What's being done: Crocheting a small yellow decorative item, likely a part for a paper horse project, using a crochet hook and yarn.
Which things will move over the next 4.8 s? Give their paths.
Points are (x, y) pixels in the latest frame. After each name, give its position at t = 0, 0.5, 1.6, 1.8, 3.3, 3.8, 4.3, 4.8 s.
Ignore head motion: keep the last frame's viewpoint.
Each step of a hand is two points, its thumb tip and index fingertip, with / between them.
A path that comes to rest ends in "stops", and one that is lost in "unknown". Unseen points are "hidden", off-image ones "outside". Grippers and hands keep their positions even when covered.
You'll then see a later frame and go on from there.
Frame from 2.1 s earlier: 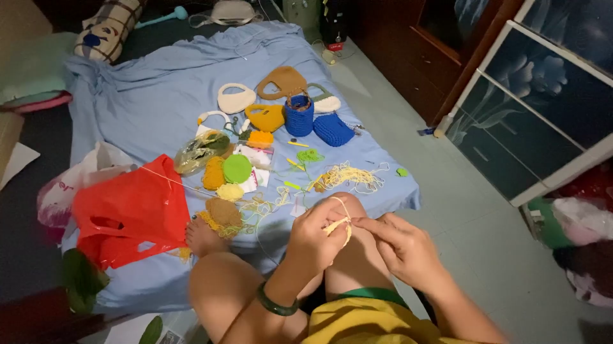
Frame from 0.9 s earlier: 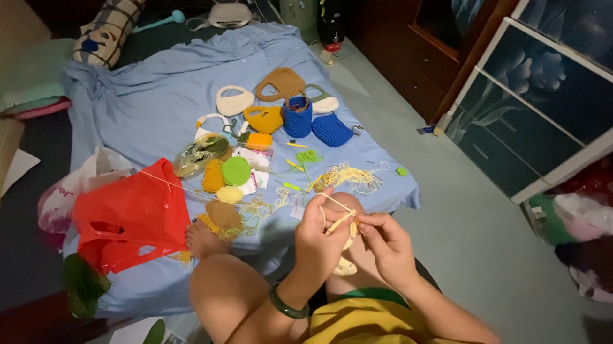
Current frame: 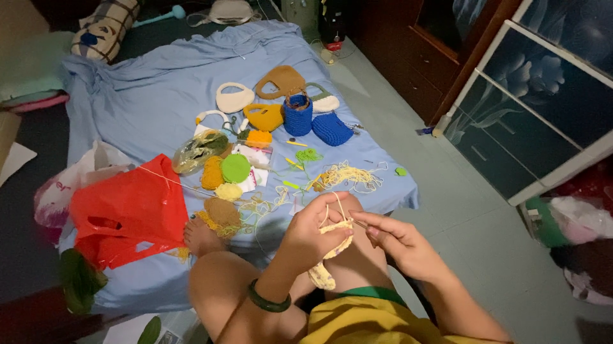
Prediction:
pale yellow crocheted piece: (334, 248) (336, 230) (333, 252) (329, 253) (332, 246) (341, 220) (332, 235) (342, 229)
left hand: (346, 229)/(346, 197) (340, 230)/(353, 213) (351, 232)/(351, 187) (344, 236)/(345, 191) (338, 234)/(341, 202) (347, 214)/(348, 195) (334, 223)/(329, 183) (358, 223)/(358, 199)
right hand: (372, 231)/(352, 217) (368, 230)/(349, 223) (366, 233)/(375, 213) (368, 235)/(377, 213) (376, 233)/(356, 230) (367, 220)/(358, 205) (378, 224)/(356, 219) (365, 225)/(360, 216)

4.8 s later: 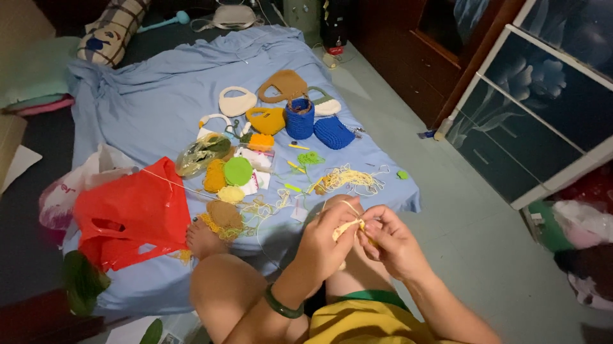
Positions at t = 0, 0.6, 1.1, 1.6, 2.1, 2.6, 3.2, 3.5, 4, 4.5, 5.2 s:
pale yellow crocheted piece: (344, 230) (330, 255) (331, 263) (339, 253) (338, 239) (339, 226) (345, 221) (351, 235) (337, 233) (340, 228) (333, 249)
yellow-handled crochet hook: (369, 237) (373, 235) (380, 240) hidden hidden hidden hidden (363, 223) (363, 226) (362, 229) (371, 229)
left hand: (359, 224)/(359, 200) (343, 244)/(346, 205) (341, 254)/(349, 214) (339, 242)/(342, 209) (336, 230)/(339, 204) (341, 226)/(340, 205) (345, 221)/(347, 209) (349, 218)/(327, 183) (343, 225)/(336, 180) (342, 229)/(349, 192) (339, 236)/(346, 193)
right hand: (366, 227)/(362, 217) (374, 241)/(373, 217) (379, 241)/(367, 226) (375, 234)/(354, 230) (387, 237)/(350, 228) (378, 233)/(352, 222) (375, 228)/(358, 219) (368, 224)/(362, 217) (384, 230)/(356, 221) (368, 231)/(353, 225) (372, 235)/(371, 212)

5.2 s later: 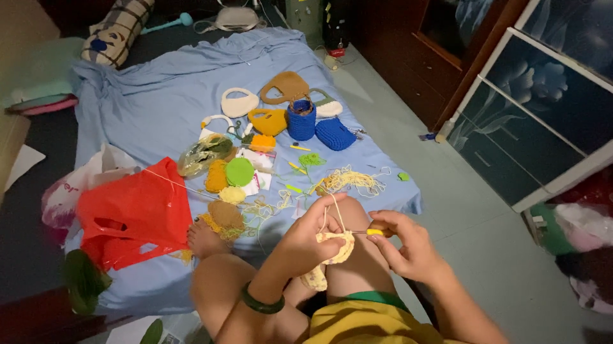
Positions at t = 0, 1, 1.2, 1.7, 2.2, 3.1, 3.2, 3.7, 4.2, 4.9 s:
pale yellow crocheted piece: (334, 252) (338, 256) (339, 255) (344, 253) (349, 231) (336, 241) (334, 242) (333, 244) (338, 263) (350, 230)
yellow-handled crochet hook: (372, 232) (362, 239) (362, 235) (370, 236) (402, 215) (360, 222) (359, 223) (356, 225) (360, 244) (377, 222)
left hand: (340, 239)/(347, 196) (342, 245)/(354, 213) (344, 241)/(353, 211) (355, 239)/(346, 186) (311, 232)/(315, 207) (192, 224)/(187, 222) (236, 250)/(237, 259) (214, 222)/(212, 221) (283, 227)/(277, 220) (355, 231)/(356, 223)
right hand: (373, 239)/(372, 215) (377, 238)/(351, 233) (377, 237)/(353, 230) (361, 241)/(350, 231) (392, 221)/(386, 219) (354, 231)/(351, 229) (353, 232)/(350, 231) (349, 234)/(346, 234) (353, 249)/(343, 250) (368, 227)/(357, 220)

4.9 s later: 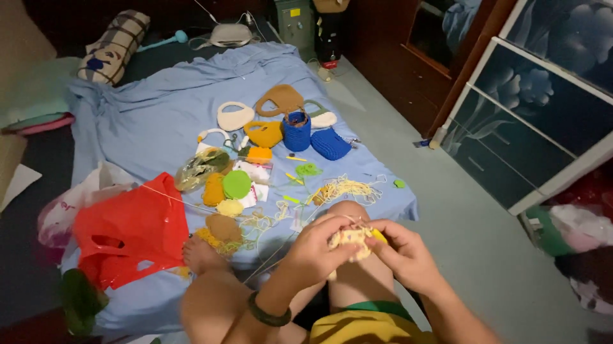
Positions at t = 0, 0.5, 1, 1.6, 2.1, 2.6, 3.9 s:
pale yellow crocheted piece: (351, 243) (350, 246) (340, 255) (334, 240) (344, 241) (340, 246) (330, 261)
yellow-handled crochet hook: (376, 234) (375, 239) (363, 245) (360, 236) (358, 231) (357, 235) (365, 242)
left hand: (355, 244)/(356, 236) (351, 238)/(360, 227) (343, 241)/(353, 230) (333, 233)/(336, 202) (346, 231)/(332, 204) (333, 229)/(338, 234) (331, 253)/(346, 227)

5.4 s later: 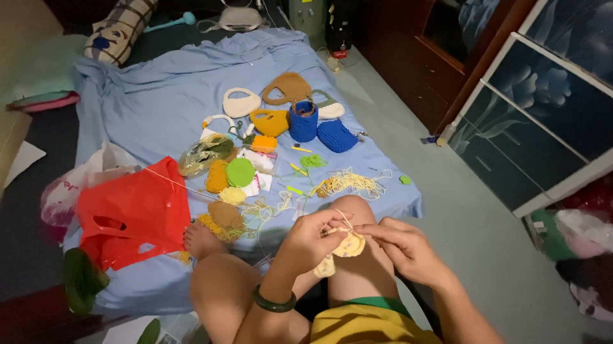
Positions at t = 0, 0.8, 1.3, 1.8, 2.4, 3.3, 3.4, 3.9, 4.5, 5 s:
pale yellow crocheted piece: (345, 247) (351, 225) (344, 239) (354, 228) (343, 243) (338, 251) (337, 253) (347, 252) stops
left hand: (344, 232)/(350, 229) (344, 220)/(343, 229) (343, 223)/(343, 229) (341, 220)/(357, 211) (333, 239)/(324, 240) (326, 245)/(355, 224) (324, 244)/(355, 234) (336, 244)/(359, 233) (354, 235)/(355, 227) (355, 241)/(359, 232)
right hand: (384, 238)/(358, 230) (375, 233)/(355, 217) (380, 231)/(357, 219) (368, 229)/(357, 222) (382, 231)/(365, 229) (377, 239)/(364, 235) (378, 240)/(365, 235) (369, 241)/(352, 231) (363, 243)/(360, 245) (365, 250)/(363, 250)

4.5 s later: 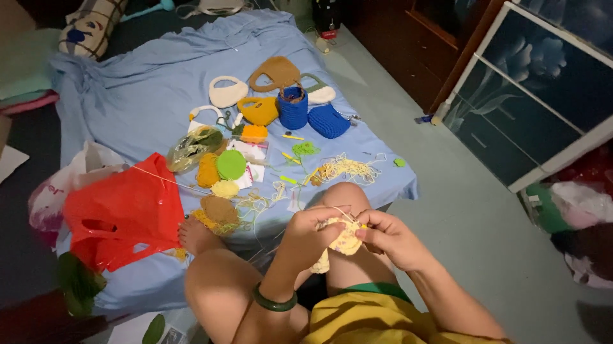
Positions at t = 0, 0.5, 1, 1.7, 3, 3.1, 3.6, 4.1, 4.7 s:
pale yellow crocheted piece: (343, 239) (344, 241) (340, 237) (344, 217) (341, 227) (340, 230) (334, 243) (349, 239) (348, 235)
left hand: (347, 225)/(348, 217) (348, 231)/(351, 222) (341, 224)/(340, 208) (341, 213)/(348, 200) (334, 226)/(320, 231) (330, 230)/(318, 232) (322, 241)/(346, 231) (342, 235)/(329, 239) (344, 227)/(349, 229)
right hand: (357, 232)/(355, 234) (360, 239)/(357, 239) (365, 226)/(348, 220) (364, 220)/(351, 210) (363, 222)/(359, 212) (365, 223)/(359, 218) (377, 226)/(365, 229) (363, 230)/(346, 221) (381, 227)/(360, 220)

